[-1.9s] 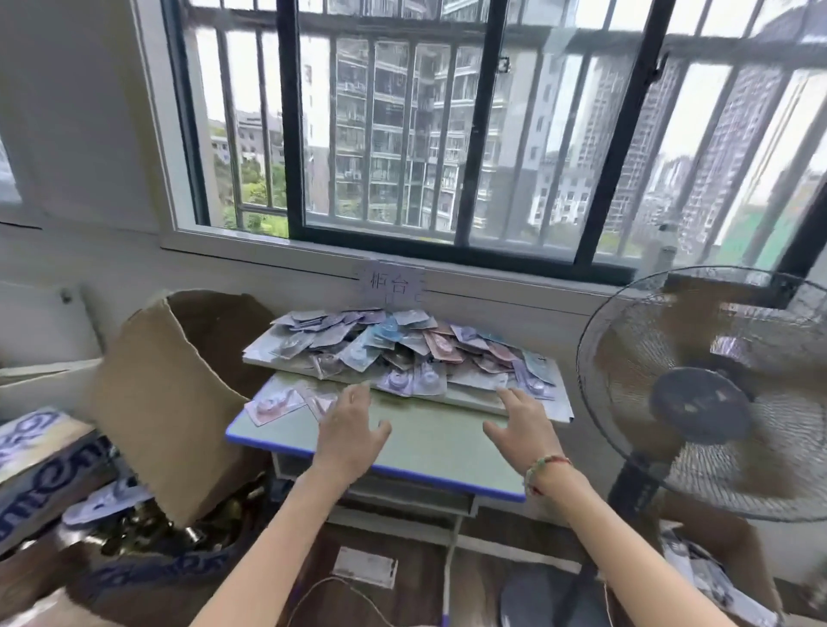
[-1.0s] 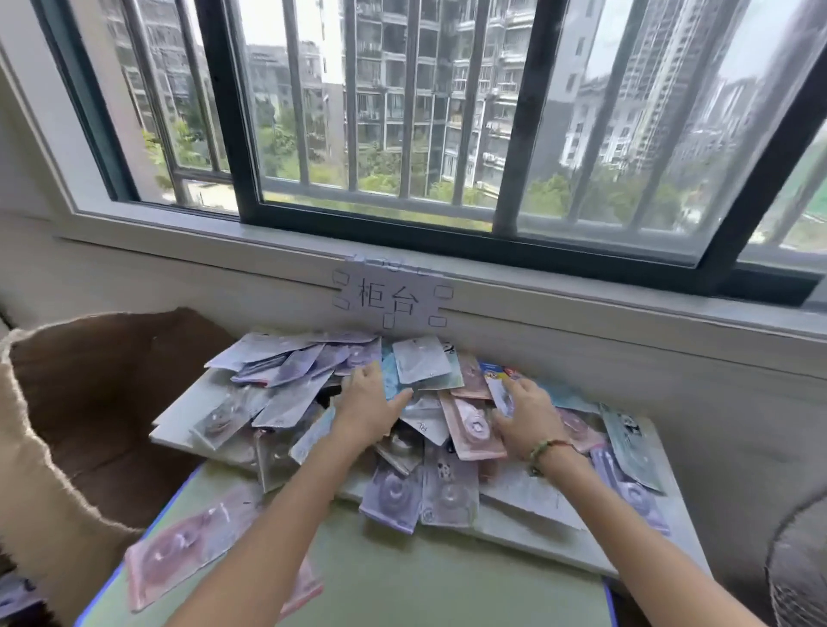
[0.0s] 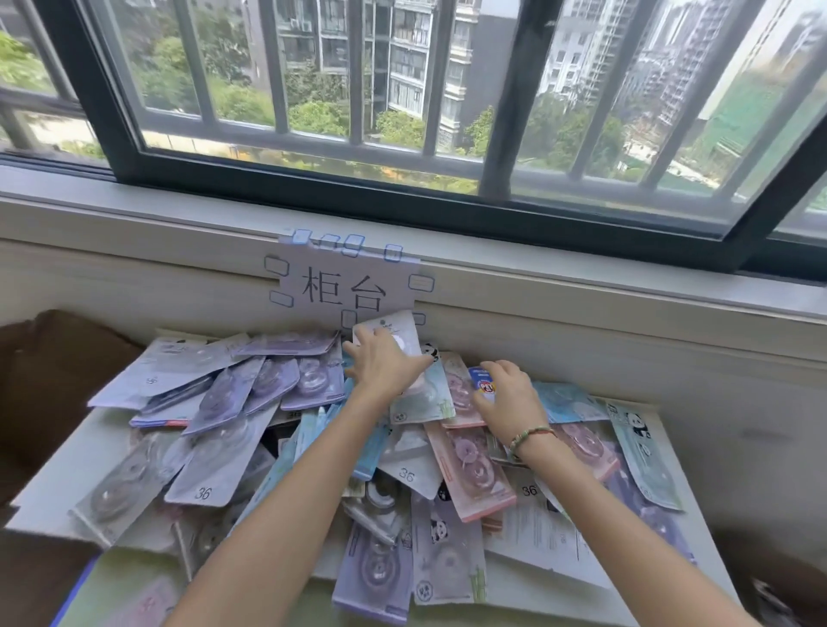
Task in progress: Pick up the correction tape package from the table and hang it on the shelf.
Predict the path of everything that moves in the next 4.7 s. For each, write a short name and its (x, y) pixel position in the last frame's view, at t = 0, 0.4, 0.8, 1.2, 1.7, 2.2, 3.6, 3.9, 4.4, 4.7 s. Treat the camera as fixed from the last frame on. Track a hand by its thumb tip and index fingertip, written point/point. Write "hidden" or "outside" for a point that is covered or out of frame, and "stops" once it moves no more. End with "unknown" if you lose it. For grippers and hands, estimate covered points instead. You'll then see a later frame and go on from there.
white correction tape package: (392, 341) (328, 360) (315, 371) (323, 379) (367, 433) outside hidden hidden hidden hidden
teal panda correction tape package: (423, 388) (411, 377) (397, 385) (429, 362) (537, 432) hidden hidden hidden hidden hidden
left hand: (429, 354)/(383, 344) (362, 368)/(304, 338) (350, 379)/(282, 337) (358, 402)/(258, 345) (429, 467)/(300, 384) outside unknown
right hand: (477, 390)/(482, 363) (379, 408)/(423, 364) (382, 418)/(421, 355) (398, 402)/(466, 332) (476, 463)/(605, 388) unknown

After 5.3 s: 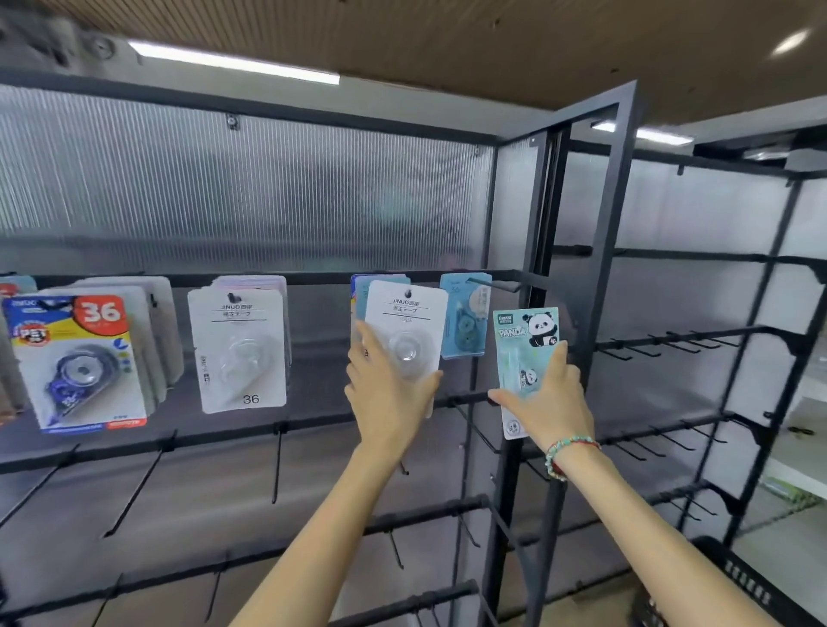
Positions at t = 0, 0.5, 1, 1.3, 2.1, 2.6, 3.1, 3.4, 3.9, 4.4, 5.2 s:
white correction tape package: (404, 349) (393, 351) (382, 347) (379, 345) (370, 332) (373, 329) (373, 329) (373, 329) hidden hidden hidden
teal panda correction tape package: (527, 370) (523, 338) (520, 338) (507, 332) (476, 318) (482, 314) (482, 314) hidden hidden hidden hidden
left hand: (441, 368)/(353, 319) (440, 366)/(356, 325) (438, 358)/(356, 325) (435, 352)/(353, 323) (417, 339)/(345, 308) (415, 357)/(366, 322) (242, 560)/(180, 512) outside unknown
right hand: (489, 391)/(563, 339) (486, 360)/(548, 305) (486, 362)/(540, 306) (475, 355)/(525, 301) (444, 338)/(496, 296) (454, 359)/(486, 321) (317, 504)/(316, 438) outside unknown

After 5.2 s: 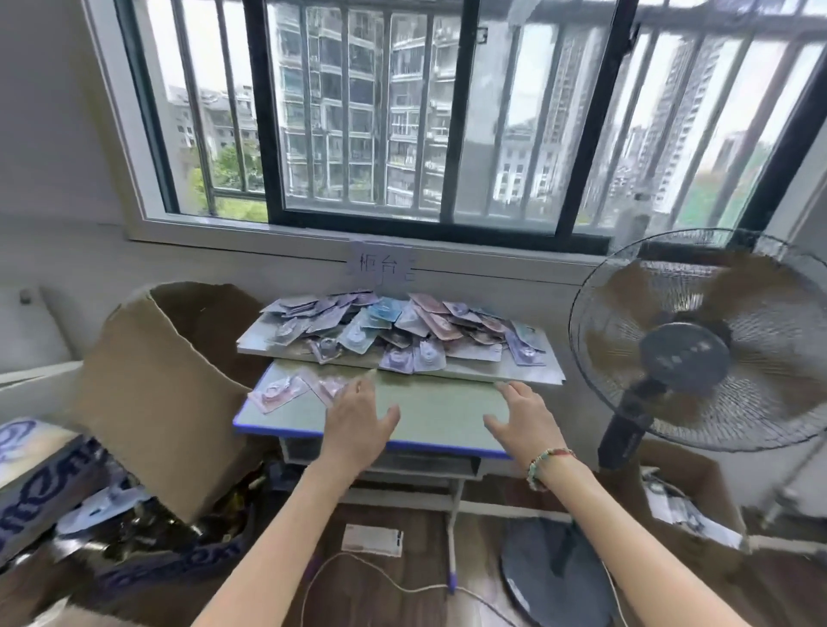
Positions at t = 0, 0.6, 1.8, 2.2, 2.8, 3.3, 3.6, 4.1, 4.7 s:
blue and red 36 correction tape package: (461, 313) (461, 313) (454, 308) (426, 304) (430, 306) (428, 294) (433, 293) (496, 318) outside
light blue correction tape package: hidden (479, 294) (474, 303) (471, 301) (470, 308) (471, 287) (479, 291) (568, 340) hidden
left hand: (394, 401)/(369, 370) (411, 316)/(396, 300) (458, 303)/(455, 294) (433, 302)/(426, 291) (440, 306)/(430, 293) (443, 298)/(410, 278) (449, 300)/(416, 276) (509, 332)/(481, 293) outside
right hand: (484, 410)/(497, 377) (472, 335)/(478, 325) (479, 306)/(487, 306) (468, 304)/(471, 308) (459, 318)/(478, 309) (459, 303)/(488, 285) (465, 304)/(502, 288) (550, 347)/(632, 342) unknown

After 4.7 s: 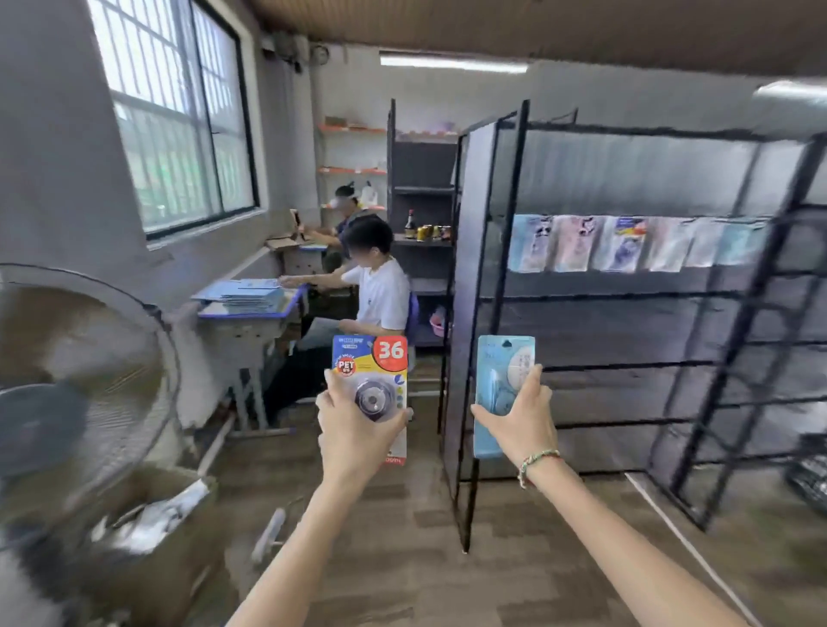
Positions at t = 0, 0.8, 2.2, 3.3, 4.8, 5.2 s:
blue and red 36 correction tape package: (371, 396) (708, 351) (781, 269) (746, 247) (744, 237) (744, 237)
light blue correction tape package: (504, 394) outside outside (808, 242) (777, 237) (777, 237)
left hand: (411, 410)/(337, 372) (749, 366)/(681, 332) (809, 272)/(754, 254) (764, 251)/(724, 234) (748, 263)/(722, 244) (720, 298)/(697, 281)
right hand: (470, 403)/(540, 360) (808, 392)/outside outside (789, 251)/(819, 227) (770, 261)/(779, 241) (743, 293)/(731, 272)

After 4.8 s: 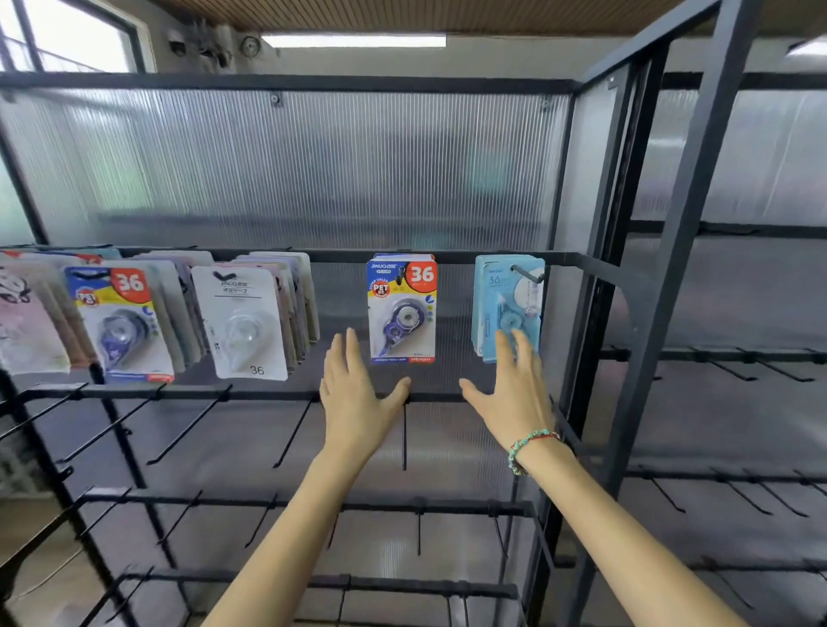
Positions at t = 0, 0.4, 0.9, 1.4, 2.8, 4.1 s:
left hand: (405, 376)/(345, 327) (190, 502)/(133, 449) unknown
right hand: (460, 373)/(501, 323) (274, 484)/(296, 413) outside unknown

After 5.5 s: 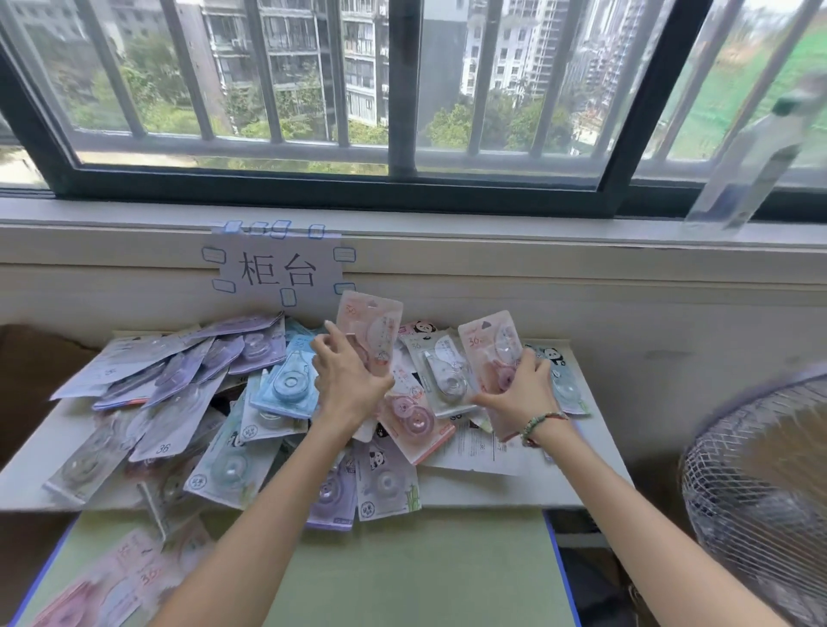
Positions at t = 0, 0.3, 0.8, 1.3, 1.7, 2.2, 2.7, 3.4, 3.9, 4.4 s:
pink correction tape package: (366, 346) (380, 414) (620, 610) hidden hidden hidden hidden hidden hidden hidden
pink correction tape package: (496, 367) (532, 430) outside hidden hidden hidden hidden hidden hidden hidden
left hand: (392, 372)/(323, 322) (429, 432)/(336, 367) outside/(545, 484) unknown
right hand: (466, 398)/(519, 356) (472, 444)/(558, 390) outside unknown

